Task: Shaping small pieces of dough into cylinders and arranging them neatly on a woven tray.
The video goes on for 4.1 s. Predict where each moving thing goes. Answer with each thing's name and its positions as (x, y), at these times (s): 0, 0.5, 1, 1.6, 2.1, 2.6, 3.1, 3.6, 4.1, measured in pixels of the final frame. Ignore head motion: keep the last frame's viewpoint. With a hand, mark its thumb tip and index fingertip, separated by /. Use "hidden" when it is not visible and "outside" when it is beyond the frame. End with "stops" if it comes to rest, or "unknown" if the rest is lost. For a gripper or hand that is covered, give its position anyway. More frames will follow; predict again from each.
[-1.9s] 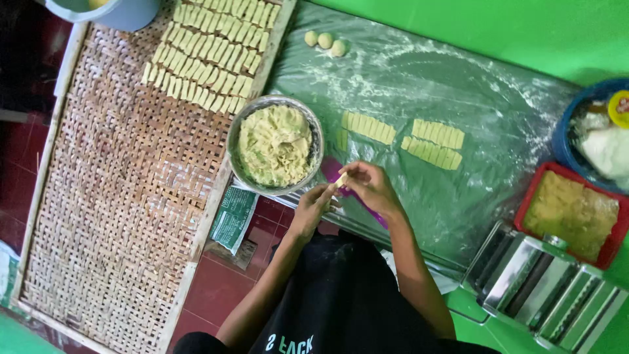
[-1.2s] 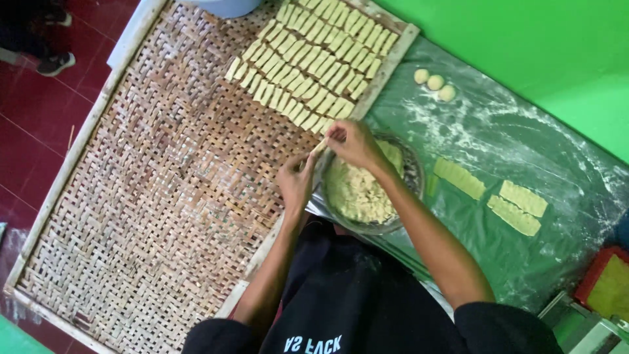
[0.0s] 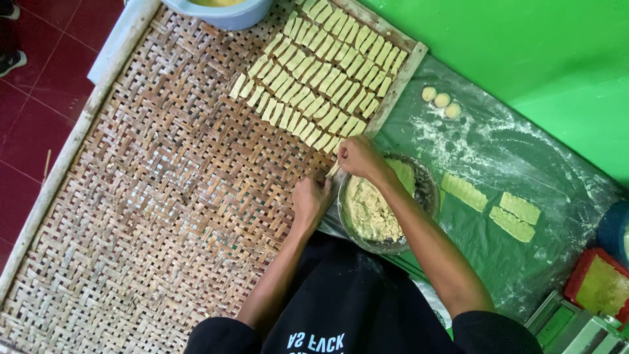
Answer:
pale yellow dough strip: hidden (322, 157) (323, 166) (332, 166) (329, 168) (331, 157) stops
left hand: (331, 182)/(326, 187) (326, 163)/(310, 137) (329, 171)/(317, 150) (327, 173)/(321, 165) (327, 178)/(323, 172) (326, 178)/(324, 175) (346, 170)/(348, 162) (471, 201)/(474, 190) (451, 198)/(441, 192)
right hand: (344, 161)/(343, 161) (331, 170)/(333, 159) (336, 171)/(336, 167) (340, 162)/(338, 155) (337, 162)/(338, 158) (349, 151)/(350, 149) (524, 222)/(525, 218) (459, 197)/(459, 192) (450, 182)/(447, 176)

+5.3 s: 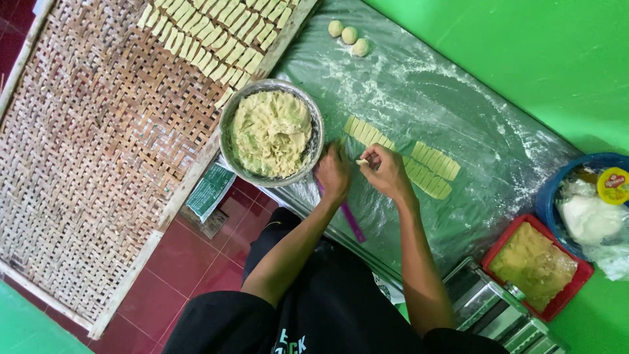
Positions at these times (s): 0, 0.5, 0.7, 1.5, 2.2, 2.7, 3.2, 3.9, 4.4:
pale yellow dough strip: (362, 162) (363, 168) (343, 168) (200, 106) (207, 104) stops
pale yellow dough strip: hidden (351, 158) hidden hidden hidden hidden (175, 109) (214, 112) (212, 110)
left hand: (342, 152)/(340, 149) (353, 160)/(351, 157) (331, 174)/(338, 168) (199, 115)/(201, 119) (203, 114)/(202, 119) (199, 112)/(198, 117) (161, 114)/(160, 90) (200, 117)/(202, 119) (203, 118)/(203, 117)
right hand: (364, 165)/(363, 161) (364, 171)/(362, 167) (347, 165)/(345, 160) (211, 106)/(211, 102) (220, 102)/(220, 100) (216, 99)/(215, 97) (183, 112)/(186, 106) (222, 112)/(224, 108) (214, 106)/(218, 105)

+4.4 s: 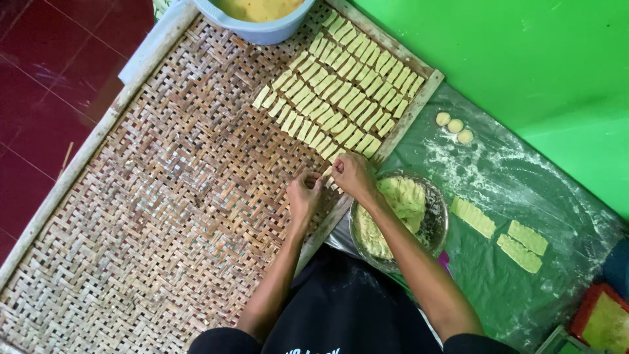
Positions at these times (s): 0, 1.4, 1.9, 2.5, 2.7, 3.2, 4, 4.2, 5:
pale yellow dough strip: (327, 172) (342, 172) stops
pale yellow dough strip: (536, 265) (536, 265) (559, 249) (556, 249) (552, 250) (548, 251) (561, 253) (539, 237) (345, 178)
pale yellow dough strip: (530, 262) (530, 262) (530, 262) (530, 262) (530, 262) (536, 258) (548, 250) (502, 250) (322, 193)
left hand: (323, 182)/(321, 180) (518, 251)/(524, 246) (528, 234)/(534, 230) (544, 233)/(539, 231) (539, 233)/(536, 229) (530, 234)/(532, 234) (541, 246)/(547, 240) (501, 235)/(505, 237) (343, 182)/(339, 184)
right hand: (335, 170)/(338, 169) (534, 243)/(539, 240) (538, 239)/(545, 240) (543, 246)/(543, 244) (543, 247)/(543, 244) (541, 249)/(541, 247) (552, 250)/(554, 247) (532, 233)/(528, 225) (348, 175)/(344, 169)

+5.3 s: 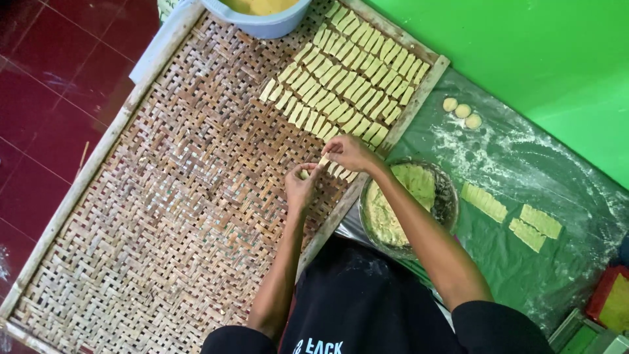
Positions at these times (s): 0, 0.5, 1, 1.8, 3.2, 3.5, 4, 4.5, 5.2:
pale yellow dough strip: (304, 174) hidden hidden (318, 166) (321, 151) stops
pale yellow dough strip: (540, 243) (540, 243) (540, 243) (540, 243) (540, 243) (540, 243) (540, 243) (540, 243) (539, 213)
left hand: (324, 169)/(318, 169) (321, 170)/(320, 173) (322, 171)/(317, 173) (311, 161)/(315, 144) (317, 162)/(315, 160) (308, 158)/(311, 153) (359, 169)/(359, 163) (480, 214)/(485, 208) (539, 231)/(543, 227)
right hand: (327, 156)/(325, 152) (331, 160)/(330, 156) (332, 152)/(331, 150) (322, 169)/(324, 162) (329, 146)/(331, 145) (355, 148)/(356, 144) (414, 183)/(415, 179) (518, 222)/(514, 217) (537, 209)/(541, 209)

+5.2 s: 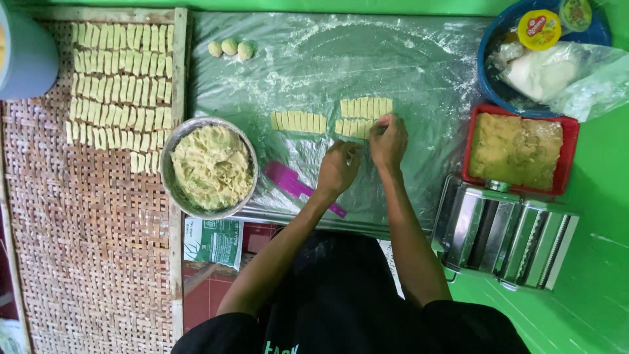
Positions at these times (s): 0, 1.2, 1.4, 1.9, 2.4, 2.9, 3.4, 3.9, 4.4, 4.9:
pale yellow dough strip: (377, 129) (402, 165) (376, 169) (195, 203) (125, 188) (134, 183) (138, 184) stops
pale yellow dough strip: (369, 129) (345, 113) (324, 144) (200, 227) hidden hidden hidden (101, 197) (130, 185) (130, 181)
left hand: (355, 157)/(360, 149) (348, 119)/(350, 119) (310, 133)/(317, 139) (193, 213)/(205, 211) (120, 197)/(130, 199) (129, 193)/(135, 192) (130, 196)/(135, 194) (81, 202)/(85, 187) (132, 194)/(132, 190) (128, 191)/(131, 189)
right hand: (377, 125)/(380, 124) (409, 163)/(410, 157) (381, 164)/(384, 157) (189, 207)/(193, 195) (131, 182)/(129, 178) (140, 176)/(139, 173) (142, 174)/(141, 172) (114, 202)/(120, 193) (131, 182)/(131, 177) (132, 177)/(131, 172)

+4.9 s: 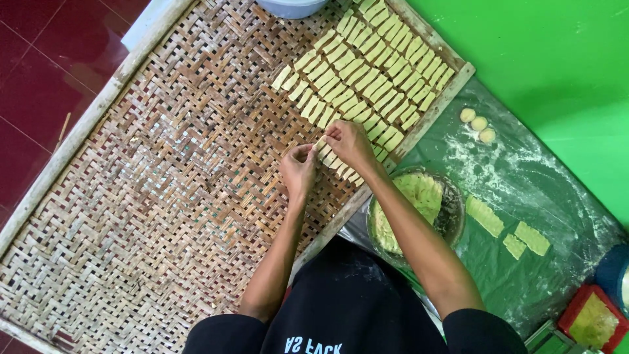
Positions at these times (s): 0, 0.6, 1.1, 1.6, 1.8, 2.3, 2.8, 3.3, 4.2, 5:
pale yellow dough strip: (519, 251) (519, 251) (519, 251) (519, 251) (519, 251) (519, 251) (519, 251) (519, 251) (539, 239) (576, 252)
pale yellow dough strip: (515, 247) (515, 247) (515, 247) (515, 247) (515, 247) (515, 247) (515, 247) (515, 247) (515, 247) (554, 231)
left hand: (317, 152)/(315, 150) (314, 153)/(312, 152) (313, 152)/(308, 148) (311, 150)/(308, 144) (311, 149)/(307, 143) (312, 149)/(310, 144) (311, 161)/(314, 157) (509, 247)/(518, 243) (503, 237)/(505, 233) (545, 225)/(545, 227)
right hand: (326, 141)/(327, 135) (326, 139)/(326, 136) (331, 136)/(329, 133) (352, 145)/(352, 140) (363, 157)/(363, 152) (416, 193)/(415, 190) (480, 236)/(480, 231) (509, 237)/(512, 233) (519, 231)/(520, 230) (556, 244)/(556, 240)

